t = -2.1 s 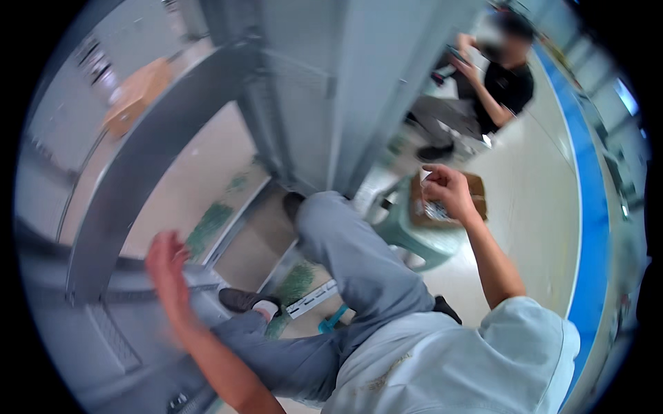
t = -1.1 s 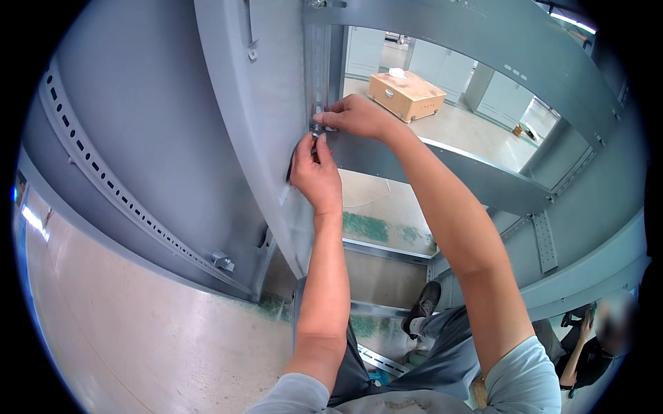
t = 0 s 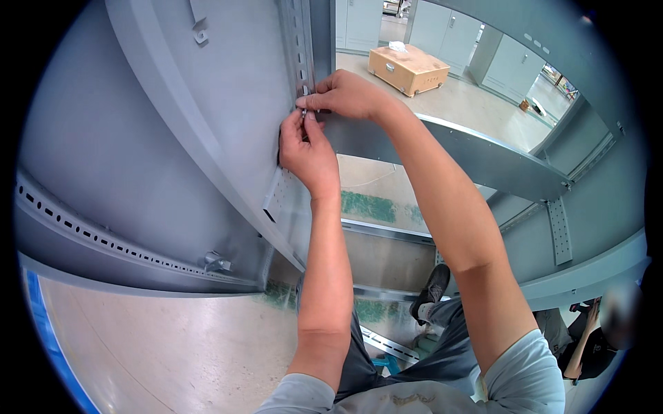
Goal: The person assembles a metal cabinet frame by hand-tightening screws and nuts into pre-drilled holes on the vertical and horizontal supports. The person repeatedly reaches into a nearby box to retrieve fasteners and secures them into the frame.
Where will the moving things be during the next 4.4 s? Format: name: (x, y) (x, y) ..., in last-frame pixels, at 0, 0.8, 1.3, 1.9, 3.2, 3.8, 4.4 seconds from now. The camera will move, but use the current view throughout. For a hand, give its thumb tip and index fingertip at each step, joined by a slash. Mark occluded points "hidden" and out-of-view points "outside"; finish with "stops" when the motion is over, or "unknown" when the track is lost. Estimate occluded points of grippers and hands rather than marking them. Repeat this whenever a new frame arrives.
left hand: (310, 114)/(304, 111) (308, 114)/(302, 111) (315, 125)/(302, 109) (323, 132)/(313, 112) (298, 111)/(298, 98) (358, 206)/(357, 197) (345, 261)/(341, 258)
right hand: (303, 104)/(317, 110) (301, 103)/(317, 108) (293, 95)/(320, 107) (292, 83)/(319, 101) (287, 67)/(307, 75) (355, 101)/(358, 80) (394, 342)/(392, 331)

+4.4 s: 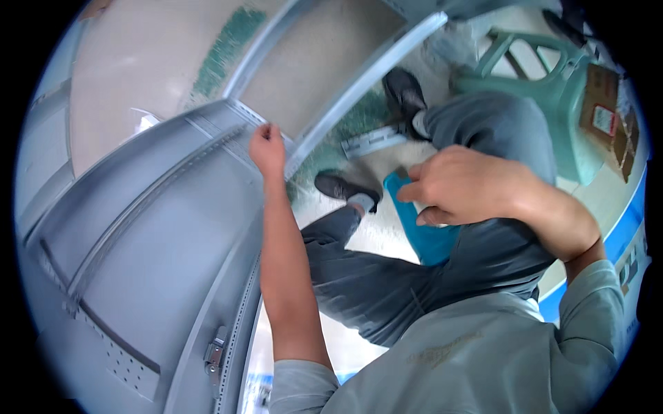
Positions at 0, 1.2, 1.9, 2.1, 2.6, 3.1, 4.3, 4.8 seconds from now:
short steel bolt: hidden hidden (341, 115) (278, 208) (244, 290) hidden (71, 241) (69, 241)
left hand: (275, 125)/(270, 126) (246, 103)/(242, 105) (322, 130)/(316, 114) (291, 205)/(274, 183) (177, 317)/(177, 282) (38, 285)/(48, 205) (42, 305)/(39, 223) (44, 305)/(38, 221)
right hand: (428, 218)/(410, 196) (405, 180)/(385, 161) (363, 132)/(345, 106) (322, 220)/(290, 203) (242, 297)/(226, 278) (60, 170)/(68, 168) (29, 214)/(41, 217) (30, 218)/(44, 220)

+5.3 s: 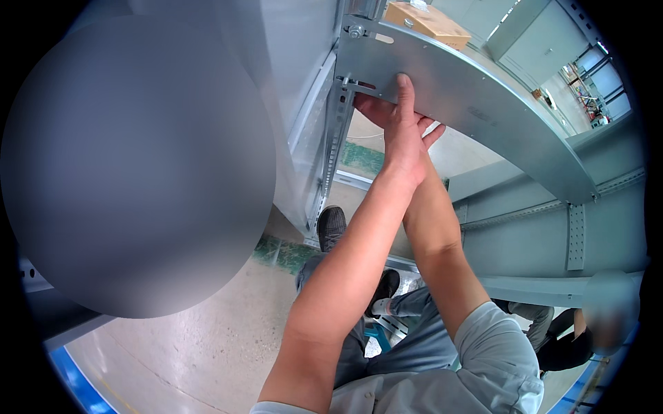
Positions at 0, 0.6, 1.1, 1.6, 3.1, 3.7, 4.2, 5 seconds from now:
flat steel washer: hidden hidden hidden hidden (501, 345) hidden hidden (478, 270)
left hand: (399, 79)/(416, 92) (377, 82)/(401, 88) (408, 146)/(396, 144) (397, 182)/(386, 178) (401, 209)/(392, 201) (401, 214)/(392, 204) (404, 215)/(396, 204) (483, 263)/(471, 270)
right hand: (403, 75)/(371, 69) (400, 221)/(390, 222) (498, 362)/(496, 361) (498, 351)/(499, 349) (499, 348)/(500, 344) (494, 366)/(494, 365) (498, 364)/(498, 365) (480, 277)/(481, 270)

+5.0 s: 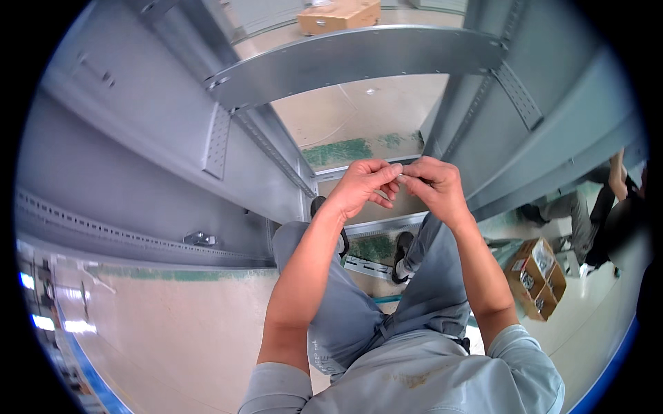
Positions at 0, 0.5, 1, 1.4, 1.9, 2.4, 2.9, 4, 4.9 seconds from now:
flat steel washer: (401, 174) (374, 170) (348, 152) (253, 123) (243, 113) stops
small steel lock washer: (403, 176) (375, 171) (350, 152) (254, 124) (243, 114) stops
left hand: (398, 165)/(400, 179) (368, 159)/(370, 163) (339, 143)/(344, 143) (252, 127)/(255, 127) (240, 119)/(245, 117) (241, 115)/(246, 114) stops
right hand: (406, 178)/(403, 172) (380, 164)/(371, 155) (351, 142)/(347, 129) (230, 79)/(245, 57) (212, 98)/(232, 82) stops

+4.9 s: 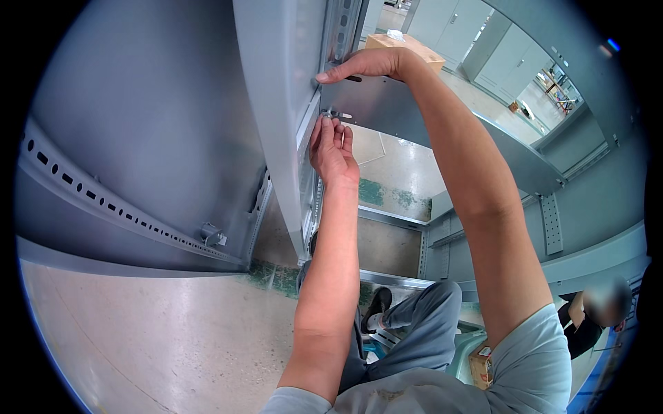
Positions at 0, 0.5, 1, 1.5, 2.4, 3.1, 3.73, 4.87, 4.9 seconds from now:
small steel hex nut: hidden hidden hidden hidden hidden hidden (445, 210) (324, 116) (325, 117)
left hand: (325, 119)/(323, 115) (324, 117)/(326, 117) (325, 110)/(332, 119) (314, 113)/(328, 120) (321, 114)/(327, 119) (333, 141)/(340, 144) (442, 201)/(444, 214) (320, 118)/(333, 121) (320, 118)/(333, 121)
right hand: (322, 86)/(327, 73) (321, 85)/(329, 73) (320, 84)/(332, 75) (314, 79)/(335, 72) (492, 383)/(493, 384) (490, 373)/(490, 377) (446, 222)/(454, 193) (320, 84)/(330, 76) (320, 83)/(329, 77)

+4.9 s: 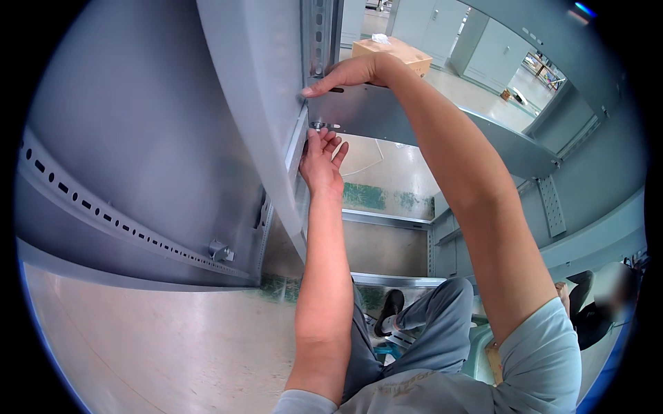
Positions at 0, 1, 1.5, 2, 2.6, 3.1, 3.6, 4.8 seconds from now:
left hand: (311, 130)/(325, 131) (312, 125)/(320, 132) (315, 127)/(316, 128) (322, 126)/(319, 131) (325, 124)/(319, 132) (316, 121)/(323, 133) (313, 120)/(319, 129) (343, 118)/(348, 131)

